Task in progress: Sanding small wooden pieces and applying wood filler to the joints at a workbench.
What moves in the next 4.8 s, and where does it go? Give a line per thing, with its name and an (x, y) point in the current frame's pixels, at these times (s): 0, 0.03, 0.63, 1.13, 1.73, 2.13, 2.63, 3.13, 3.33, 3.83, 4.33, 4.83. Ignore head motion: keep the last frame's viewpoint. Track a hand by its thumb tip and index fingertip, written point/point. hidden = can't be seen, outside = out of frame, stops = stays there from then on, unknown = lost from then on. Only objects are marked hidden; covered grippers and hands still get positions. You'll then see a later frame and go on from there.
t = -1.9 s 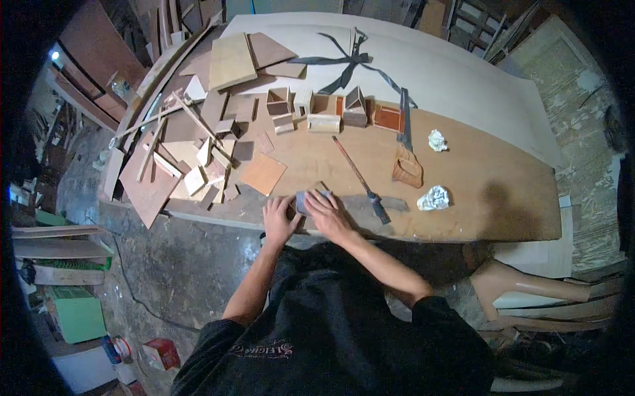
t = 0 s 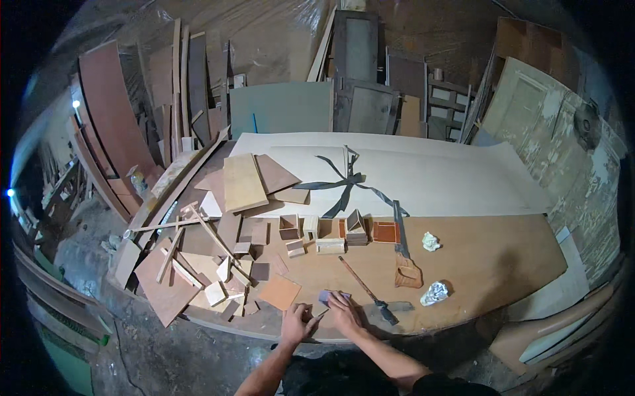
blue-backed sandpaper sheet: (332, 297) (331, 298) (328, 300) (323, 297) (334, 294) (323, 306) (332, 291) (329, 293) (317, 302) (325, 293) (331, 288) (320, 301)

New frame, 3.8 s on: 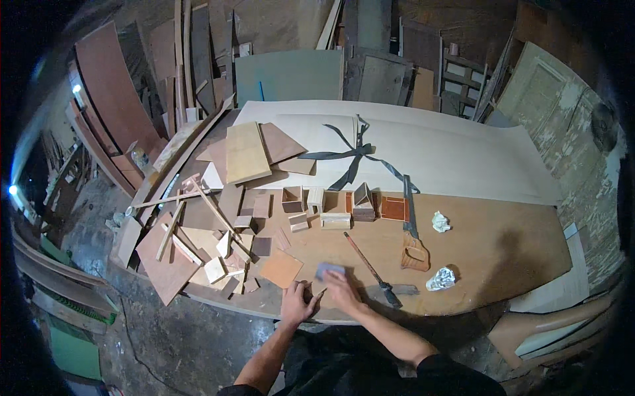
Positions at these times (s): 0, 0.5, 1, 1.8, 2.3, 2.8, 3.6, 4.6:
right hand: (330, 288)/(323, 279) (333, 283)/(326, 275) (329, 293)/(322, 284) (342, 284)/(337, 273) (342, 280)/(338, 272) (335, 284)/(329, 276) stops

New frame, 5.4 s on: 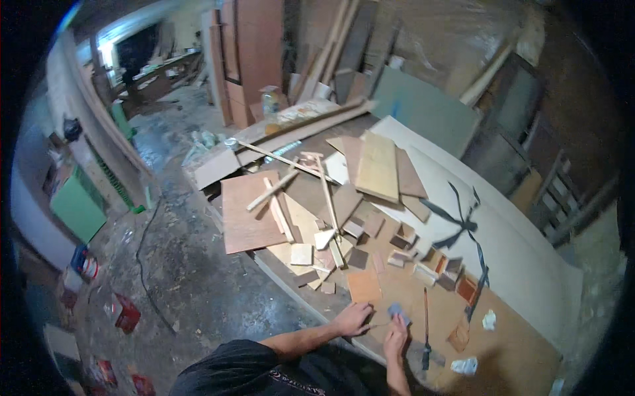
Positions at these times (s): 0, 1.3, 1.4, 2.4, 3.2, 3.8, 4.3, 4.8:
blue-backed sandpaper sheet: (398, 313) (380, 318) (397, 320) (381, 316) (380, 317) (390, 318) (379, 316) (382, 317)
small rectangular wooden block: (379, 318) (364, 321) (374, 320) (366, 319) (367, 318) (373, 320) (364, 320) (366, 322)
right hand: (390, 326)/(391, 317) (372, 328)/(376, 319) (378, 328)/(383, 319) (375, 330)/(376, 319) (377, 333)/(381, 322) (383, 331)/(386, 321) (378, 331)/(380, 320) (377, 332)/(379, 322)

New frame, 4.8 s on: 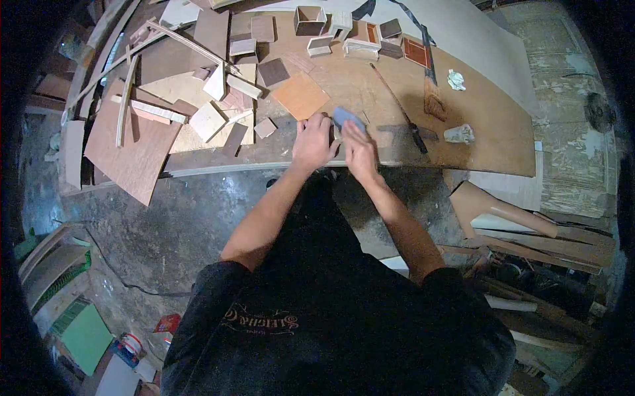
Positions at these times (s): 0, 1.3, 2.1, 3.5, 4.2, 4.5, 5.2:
blue-backed sandpaper sheet: (347, 119) (356, 115) (347, 112) (347, 120) (369, 114) (364, 112) (348, 118)

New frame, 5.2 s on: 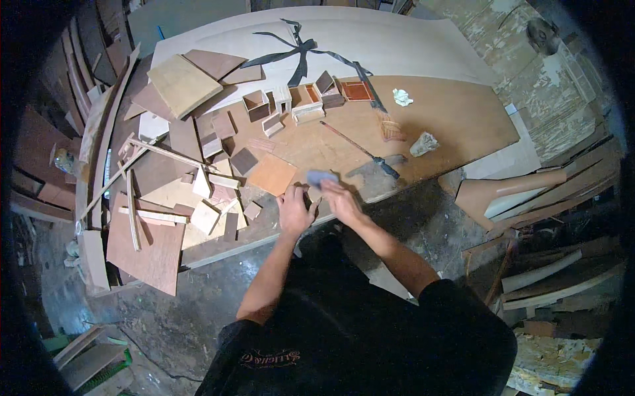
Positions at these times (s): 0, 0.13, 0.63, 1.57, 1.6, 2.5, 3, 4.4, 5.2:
blue-backed sandpaper sheet: (320, 178) (328, 174) (339, 170) (319, 182) (327, 176) (351, 163) (356, 170) (441, 141) (441, 141)
small rectangular wooden block: (314, 194) (315, 192) (320, 187) (313, 195) (316, 190) (321, 183) (318, 185) (339, 175) (324, 189)
left hand: (318, 203)/(304, 190) (318, 203)/(304, 190) (317, 203)/(305, 190) (317, 202)/(305, 187) (317, 202)/(305, 187) (316, 202)/(305, 187) (311, 202)/(304, 186) (326, 172)/(330, 172) (303, 193)/(300, 186)
right hand: (330, 193)/(325, 185) (331, 192)/(326, 183) (338, 190)/(334, 180) (332, 194)/(325, 189) (335, 191)/(329, 186) (346, 178)/(343, 171) (349, 186)/(351, 170) (348, 164)/(346, 169) (344, 191)/(344, 179)

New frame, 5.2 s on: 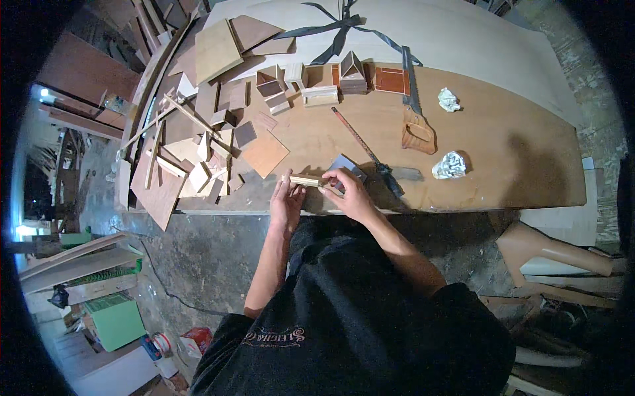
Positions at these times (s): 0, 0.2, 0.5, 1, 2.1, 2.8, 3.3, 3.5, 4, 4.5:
blue-backed sandpaper sheet: (346, 167) (346, 167) (346, 167) hidden (349, 164) (322, 170) (312, 169) stops
small rectangular wooden block: (307, 181) (310, 180) (315, 182) (328, 165) (372, 164) (346, 151) (350, 154) (351, 152) (351, 144) (358, 152)
left hand: (286, 179)/(290, 170) (290, 178)/(299, 172) (298, 177)/(311, 175) (322, 168)/(315, 153) (331, 162)/(329, 148) (337, 182)/(332, 167) (345, 183)/(335, 160) stops
right hand: (322, 191)/(326, 178) (325, 187)/(329, 176) (324, 187)/(328, 180) (335, 177)/(338, 162) (369, 162)/(369, 156) (336, 154)/(344, 154) (339, 156)/(349, 162) (339, 156)/(350, 164) (342, 146)/(349, 150) (346, 158)/(353, 158)

